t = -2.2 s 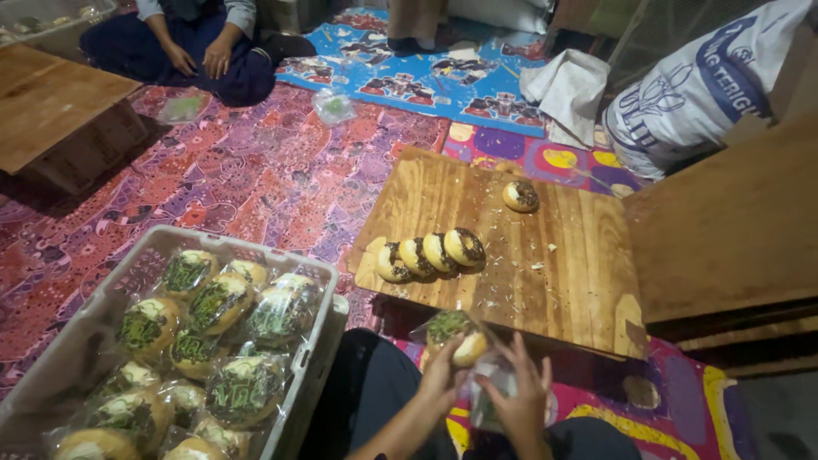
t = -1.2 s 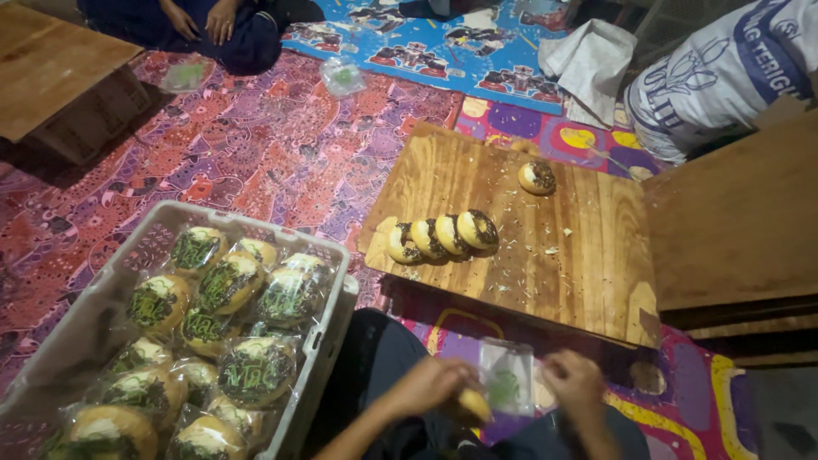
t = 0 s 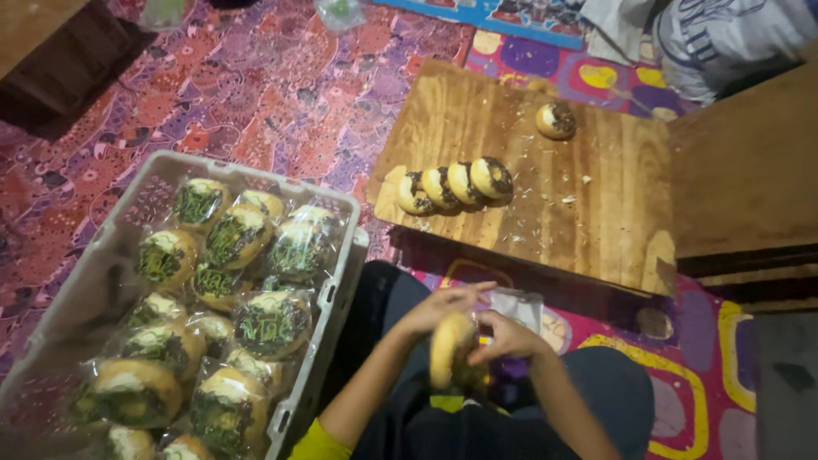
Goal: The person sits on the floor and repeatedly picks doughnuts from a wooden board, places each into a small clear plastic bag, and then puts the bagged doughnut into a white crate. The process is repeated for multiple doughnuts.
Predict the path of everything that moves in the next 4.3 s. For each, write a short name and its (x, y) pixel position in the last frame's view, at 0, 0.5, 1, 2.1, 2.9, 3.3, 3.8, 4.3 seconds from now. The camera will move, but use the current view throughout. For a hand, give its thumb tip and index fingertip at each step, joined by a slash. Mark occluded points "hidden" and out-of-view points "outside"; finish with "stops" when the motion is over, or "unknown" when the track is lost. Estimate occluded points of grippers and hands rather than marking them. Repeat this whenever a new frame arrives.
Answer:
bagged doughnut: (454, 351) (424, 320) (396, 301) (232, 331) stops
chocolate sprinkle doughnut: (491, 178) (491, 178) (491, 178) (491, 178) (491, 178) (491, 178) (489, 172) (546, 220)
clear plastic bag with green logo: hidden hidden hidden hidden hidden (479, 303) (405, 264) (406, 266)
left hand: (480, 310)/(492, 307) (400, 287)/(409, 288) (377, 325)/(377, 330) (381, 327)/(392, 323) (488, 339)/(492, 299) (490, 297)/(473, 278) (386, 252)/(403, 250) (392, 250)/(410, 247)
right hand: (479, 359)/(463, 321) (448, 288)/(436, 285) (430, 311)/(425, 312) (280, 314)/(270, 272) (498, 307)/(498, 302) (498, 326)/(497, 302) (473, 180)/(527, 161) (540, 249)/(591, 220)

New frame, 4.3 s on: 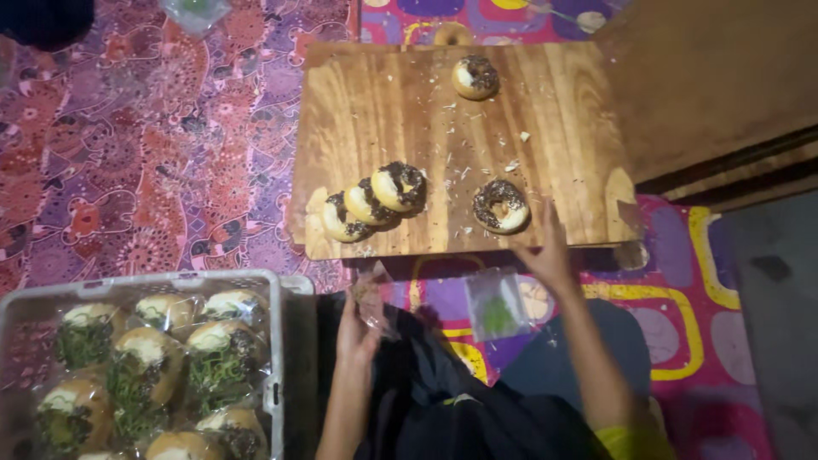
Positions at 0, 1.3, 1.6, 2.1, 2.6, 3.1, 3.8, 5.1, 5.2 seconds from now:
chocolate sprinkle doughnut: (501, 207) (434, 286) (473, 344) (462, 390) (465, 391) (465, 442) (373, 353) (75, 406) (108, 439)
clear plastic bag with green logo: (369, 298) (431, 292) (472, 344) (461, 401) (466, 401) (465, 455) (370, 359) (52, 432) outside
left hand: (349, 285)/(368, 277) (436, 301)/(439, 289) (448, 325)/(452, 314) (446, 376)/(453, 364) (464, 378)/(466, 364) (464, 438)/(473, 429) (350, 379)/(352, 371) (338, 426)/(355, 403) (337, 426)/(354, 403)
right hand: (503, 241)/(548, 194) (483, 341)/(508, 308) (497, 324)/(488, 313) (550, 327)/(557, 324) (476, 369)/(479, 355) (499, 412)/(478, 345) (397, 336)/(390, 336) (60, 436)/(39, 388) (78, 456)/(51, 437)

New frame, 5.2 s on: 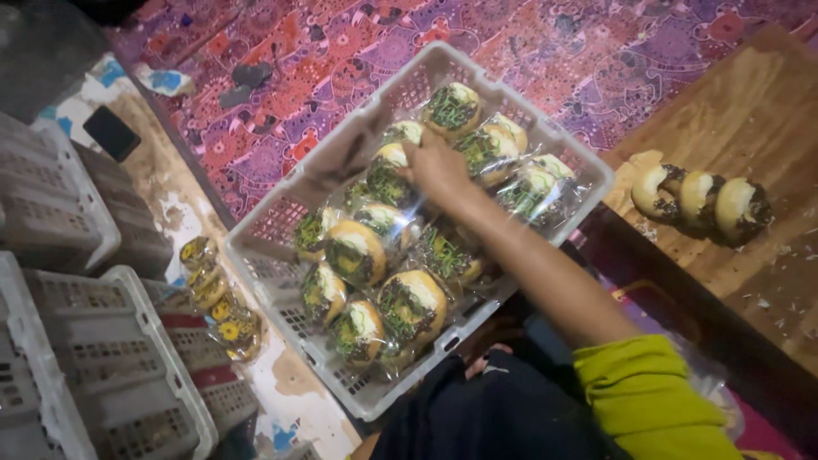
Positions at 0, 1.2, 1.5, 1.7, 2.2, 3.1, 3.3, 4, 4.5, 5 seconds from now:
chocolate sprinkle doughnut: (394, 172) (359, 172) stops
chocolate sprinkle doughnut: (739, 208) (739, 208) (739, 208) (739, 208) (745, 263) (733, 346) (726, 352) (695, 450) outside (556, 346)
clear plastic bag with green logo: hidden hidden (638, 344) (577, 265) (575, 258) (717, 322) (715, 339) (697, 437) outside (556, 346)
left hand: (486, 318)/(505, 317) (621, 368)/(645, 334) (616, 302)/(617, 305) (571, 238)/(585, 241) (563, 233)/(584, 237) (701, 326)/(710, 326) (696, 334)/(705, 335) (688, 398)/(698, 400) (655, 441)/(659, 445) (537, 305)/(545, 306)
right hand: (398, 163)/(396, 138) (638, 374)/(648, 370) (636, 368)/(650, 337) (704, 257)/(771, 253) (706, 291)/(813, 279) (703, 380)/outside (722, 396)/outside (735, 440)/(752, 422) outside/(696, 425) (600, 328)/(581, 320)

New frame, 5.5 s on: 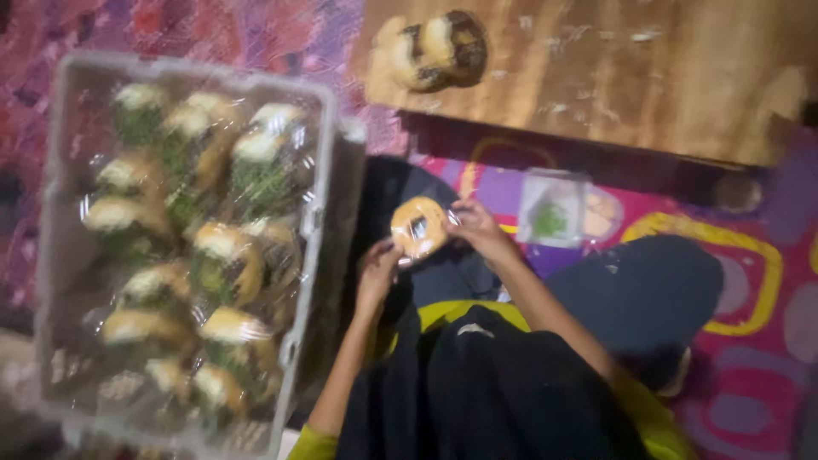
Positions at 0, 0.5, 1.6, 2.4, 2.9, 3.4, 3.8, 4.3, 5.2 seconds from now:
chocolate sprinkle doughnut: (418, 226) (629, 195) stops
chocolate sprinkle doughnut: (454, 45) (454, 45) (441, 46) (518, 125) (533, 155) (560, 222) (564, 227) (505, 246) (410, 185)
clear plastic bag with green logo: (418, 230) (630, 195) hidden hidden hidden hidden hidden hidden hidden
clear plastic bag with green logo: hidden hidden hidden (423, 145) (521, 146) (562, 214) (567, 218) (507, 248) (410, 185)
left hand: (402, 247)/(399, 238) (522, 216)/(521, 184) (387, 158)/(406, 148) (400, 133)/(423, 123) (523, 156)/(534, 149) (540, 198)/(545, 186) (554, 216)/(561, 205) (520, 258)/(527, 252) (382, 208)/(383, 205)
right hand: (448, 227)/(453, 210) (617, 188)/(627, 179) (418, 68)/(482, 9) (494, 152)/(575, 80) (526, 198)/(610, 127) (594, 190)/(592, 179) (572, 230)/(577, 208) (585, 256)/(621, 195) (444, 180)/(437, 177)

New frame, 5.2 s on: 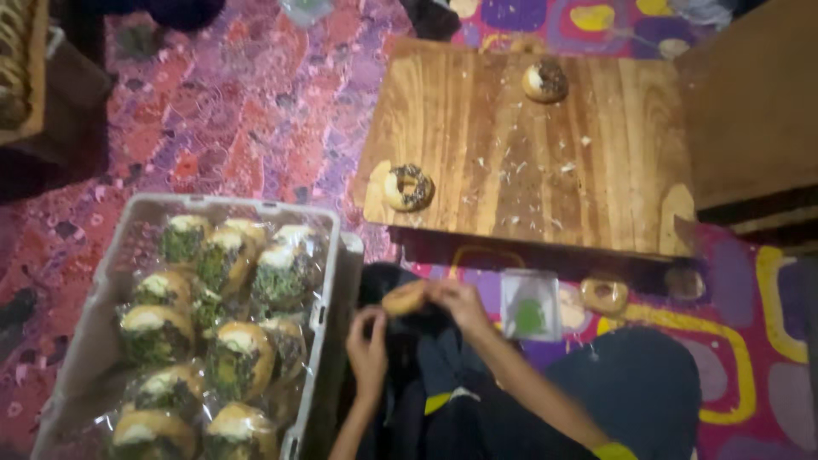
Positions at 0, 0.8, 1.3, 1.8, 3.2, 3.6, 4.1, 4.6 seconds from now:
chocolate sprinkle doughnut: (406, 299) (565, 303) (603, 303) stops
chocolate sprinkle doughnut: (408, 188) (408, 188) (408, 188) (408, 188) (472, 225) (488, 277) (506, 294) (518, 361)
clear plastic bag with green logo: (406, 299) (562, 305) hidden hidden hidden hidden hidden hidden
clear plastic bag with green logo: hidden hidden hidden hidden (409, 253) (460, 253) (502, 289) (525, 346)
left hand: (381, 319)/(382, 316) (483, 352)/(482, 334) (514, 338)/(509, 289) (494, 299)/(487, 271) (389, 248)/(402, 241) (445, 258)/(460, 249) (488, 285)/(501, 280) (509, 315)/(519, 318)
right hand: (436, 294)/(430, 292) (579, 310)/(583, 294) (529, 305)/(527, 295) (516, 311)/(516, 307) (462, 253)/(527, 198) (478, 296)/(546, 244) (525, 310)/(530, 299) (546, 322)/(544, 310)

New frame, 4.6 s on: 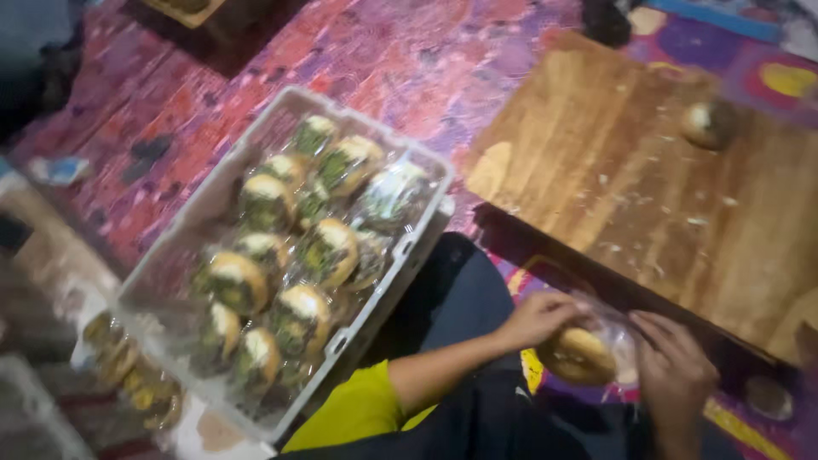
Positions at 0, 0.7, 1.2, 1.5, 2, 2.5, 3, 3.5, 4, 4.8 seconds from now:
chocolate sprinkle doughnut: (579, 354) (540, 358) (551, 380) (517, 343) (503, 317) (459, 274) (454, 279) (519, 315) (532, 326) (543, 350)
clear plastic bag with green logo: (588, 345) (546, 354) (555, 376) (518, 343) (503, 318) (459, 278) (455, 284) (516, 320) (528, 332) (538, 355)
stack of clear plastic bags: (578, 329) (578, 329) (578, 329) (578, 329) (578, 329) (578, 329) (574, 324) (579, 332) (595, 328) (595, 328)
left hand: (581, 311)/(589, 319) (549, 330)/(561, 334) (560, 345)/(568, 348) (527, 324)/(538, 330) (493, 268)/(510, 264) (433, 287)/(433, 290) (427, 293)/(431, 294) (479, 310)/(484, 311) (486, 315)/(492, 318) (495, 335)/(502, 338)
right hand: (625, 330)/(627, 318) (602, 356)/(606, 344) (595, 353)/(613, 337) (580, 384)/(605, 318) (522, 304)/(515, 289) (487, 292)/(483, 291) (539, 314)/(543, 308) (589, 353)/(585, 351) (572, 354)/(569, 346) (590, 359)/(589, 355)

